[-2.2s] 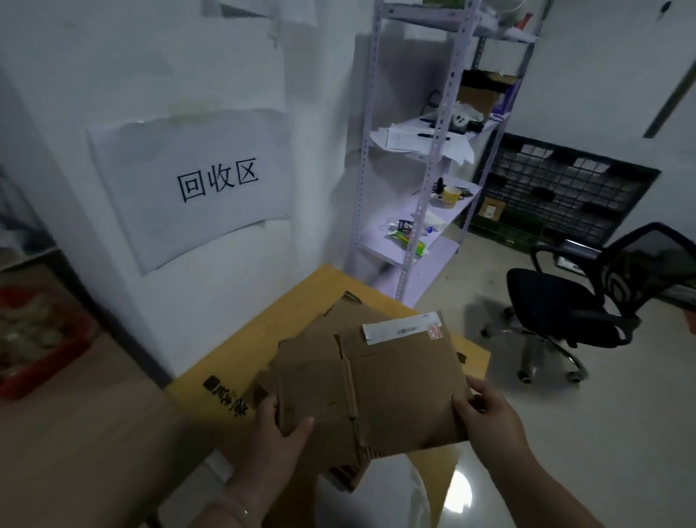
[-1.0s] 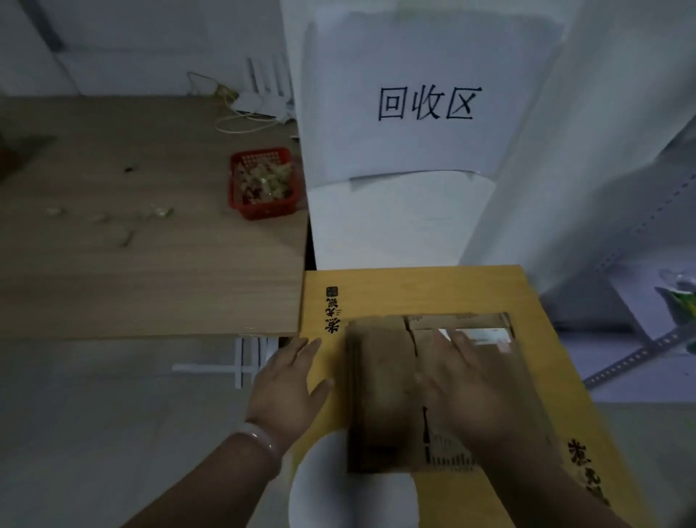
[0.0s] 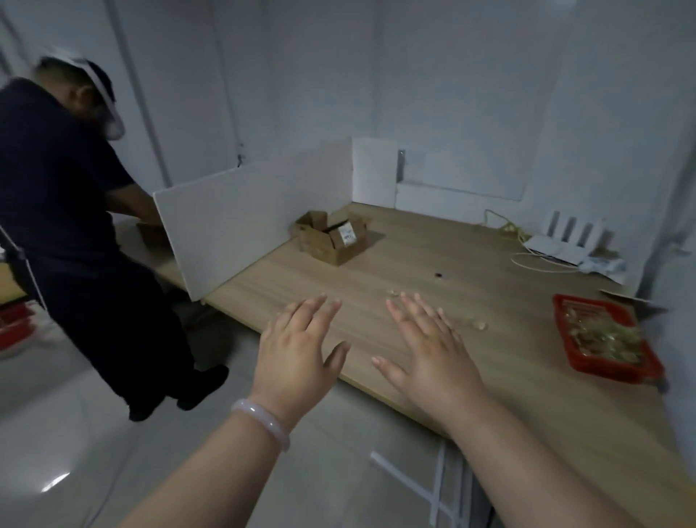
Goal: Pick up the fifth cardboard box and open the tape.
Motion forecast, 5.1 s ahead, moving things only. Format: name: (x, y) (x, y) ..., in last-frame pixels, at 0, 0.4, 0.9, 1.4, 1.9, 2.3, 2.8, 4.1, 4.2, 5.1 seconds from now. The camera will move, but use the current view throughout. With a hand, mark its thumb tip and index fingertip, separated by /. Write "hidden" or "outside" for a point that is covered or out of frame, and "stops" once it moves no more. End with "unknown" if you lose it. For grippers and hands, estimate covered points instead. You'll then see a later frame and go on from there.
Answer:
cardboard box with white shipping labels: (337, 241) (337, 241) (337, 241) (337, 241) (339, 237) (342, 242) (342, 260) (338, 262) (336, 270) (345, 313)
left hand: (346, 345)/(334, 302) (335, 270)/(327, 241) (331, 247)/(324, 227) (315, 231)/(312, 220) (317, 239)/(312, 231) (319, 244)/(316, 231) (310, 259)/(310, 246) (304, 255)/(304, 242) (306, 254)/(306, 239) (311, 282)/(315, 260)
right hand: (373, 355)/(387, 295) (358, 276)/(369, 239) (357, 257)/(367, 233) (337, 254)/(349, 239) (341, 248)/(352, 245) (345, 247)/(344, 242) (336, 269)/(330, 264) (342, 258)/(354, 253) (340, 256)/(358, 256) (361, 309)/(376, 305)

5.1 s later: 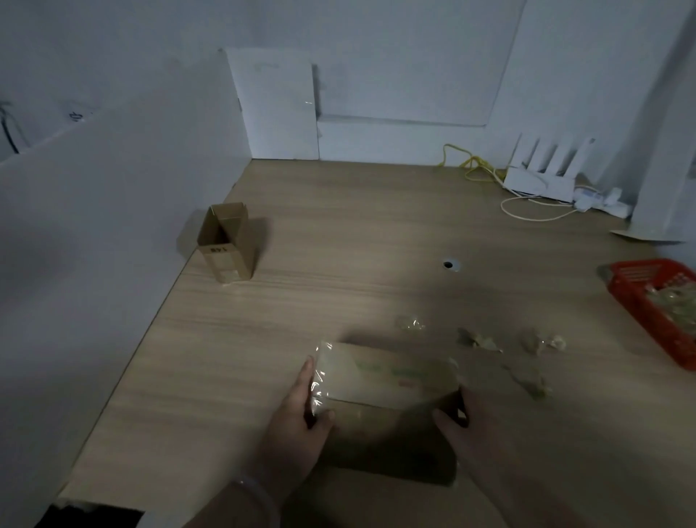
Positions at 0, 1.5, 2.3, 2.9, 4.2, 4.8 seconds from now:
left hand: (330, 413)/(313, 354) (312, 425)/(318, 422) (331, 356)/(333, 359) (321, 362)/(324, 359) (335, 412)/(338, 382) (387, 409)/(384, 378)
right hand: (431, 413)/(443, 387) (362, 410)/(374, 368) (361, 421)/(369, 377) (361, 419)/(369, 376) (390, 415)/(378, 388) (437, 372)/(430, 380)

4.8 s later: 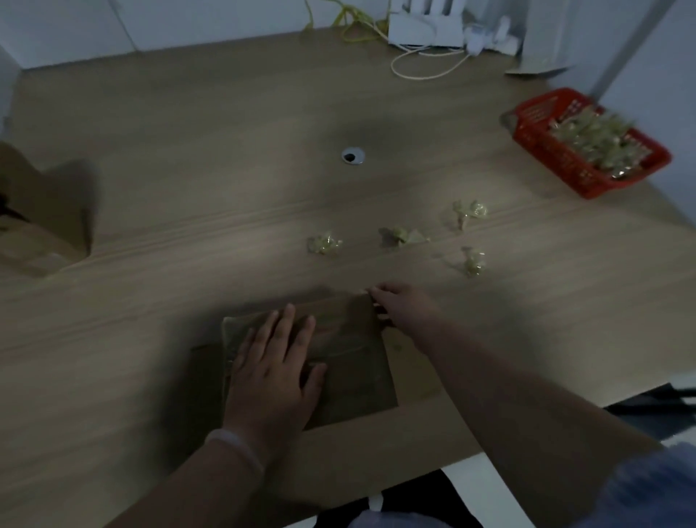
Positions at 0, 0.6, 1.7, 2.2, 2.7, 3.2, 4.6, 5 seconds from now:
strip of clear packing tape: (350, 351) (366, 296) (367, 294) (379, 297) (394, 318) (377, 311) (381, 325) (382, 334)
right hand: (367, 290)/(362, 302) (355, 286)/(357, 291) (363, 290)/(363, 293) (374, 286)/(376, 294) (389, 298)/(392, 305) (374, 312)/(373, 297) (381, 320)/(383, 319) (387, 324)/(388, 326)

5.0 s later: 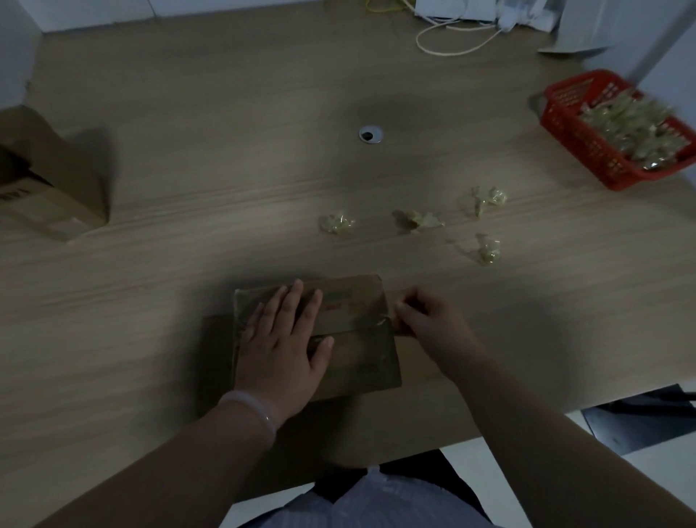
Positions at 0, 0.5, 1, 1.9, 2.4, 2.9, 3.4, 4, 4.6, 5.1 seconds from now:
strip of clear packing tape: (390, 316) (392, 312) (392, 315) (393, 315) (393, 314) (392, 314) (391, 307) (369, 304) (358, 307) (353, 316)
left hand: (327, 336)/(316, 289) (326, 330)/(314, 285) (327, 331)/(314, 287) (326, 329)/(312, 288) (326, 329)/(312, 289) (326, 329)/(314, 285) (327, 329)/(313, 289) (329, 327)/(314, 285) (348, 307)/(346, 298) (341, 307)/(340, 307)
right hand: (396, 306)/(397, 308) (401, 314)/(387, 323) (393, 331)/(389, 339) (398, 359)/(402, 374) (400, 326)/(407, 309) (395, 328)/(399, 323) (391, 305)/(397, 293) (367, 301)/(372, 304) (359, 313)/(363, 307) (386, 308)/(385, 282)

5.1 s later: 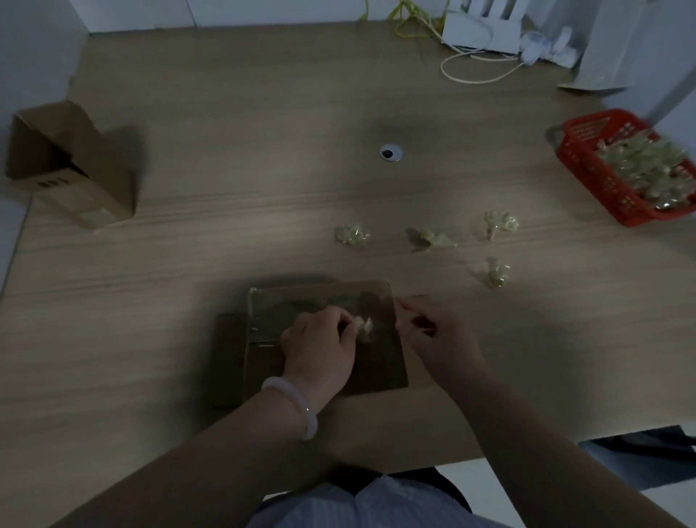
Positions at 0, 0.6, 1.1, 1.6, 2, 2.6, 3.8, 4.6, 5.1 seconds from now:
strip of clear packing tape: (362, 327) (318, 318) (343, 333) (313, 329) (308, 343) (302, 340) (272, 351) (235, 352) (237, 354)
left hand: (352, 317)/(350, 317) (310, 317)/(311, 314) (351, 333)/(332, 328) (305, 336)/(303, 333) (306, 350)/(304, 341) (294, 345)/(288, 338) (265, 347)/(257, 345) (231, 355)/(222, 331) (232, 352)/(223, 355)
right hand: (395, 322)/(396, 297) (374, 360)/(371, 303) (375, 363)/(366, 308) (369, 360)/(361, 302) (370, 360)/(360, 300) (336, 385)/(334, 320) (317, 393)/(317, 322) stops

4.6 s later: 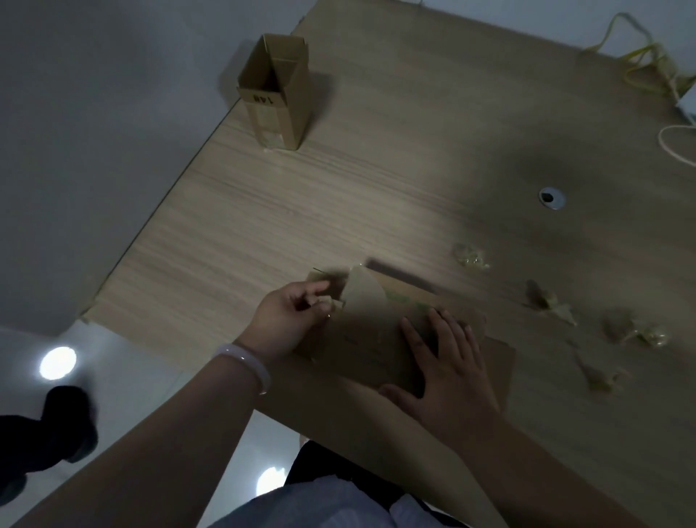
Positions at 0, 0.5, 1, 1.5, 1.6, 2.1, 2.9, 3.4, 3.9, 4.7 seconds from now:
strip of clear packing tape: (329, 304) (329, 306) (327, 298) (315, 303) (316, 301) (311, 296) (345, 304) (311, 280) (334, 310) (318, 294)
left hand: (326, 304)/(327, 281) (326, 302)/(318, 300) (318, 298)/(325, 290) (324, 336)/(316, 333) (322, 331)/(313, 332) (308, 327)/(306, 332) (337, 304)/(338, 296) (303, 279)/(311, 270) (333, 309)/(328, 300) (308, 285)/(313, 276)
right hand: (384, 380)/(405, 317) (384, 379)/(406, 316) (381, 382)/(406, 315) (371, 377)/(405, 311) (368, 375)/(403, 309) (369, 373)/(403, 308) (369, 376)/(401, 312) (367, 378)/(399, 315) (367, 380)/(400, 316) (371, 365)/(403, 312)

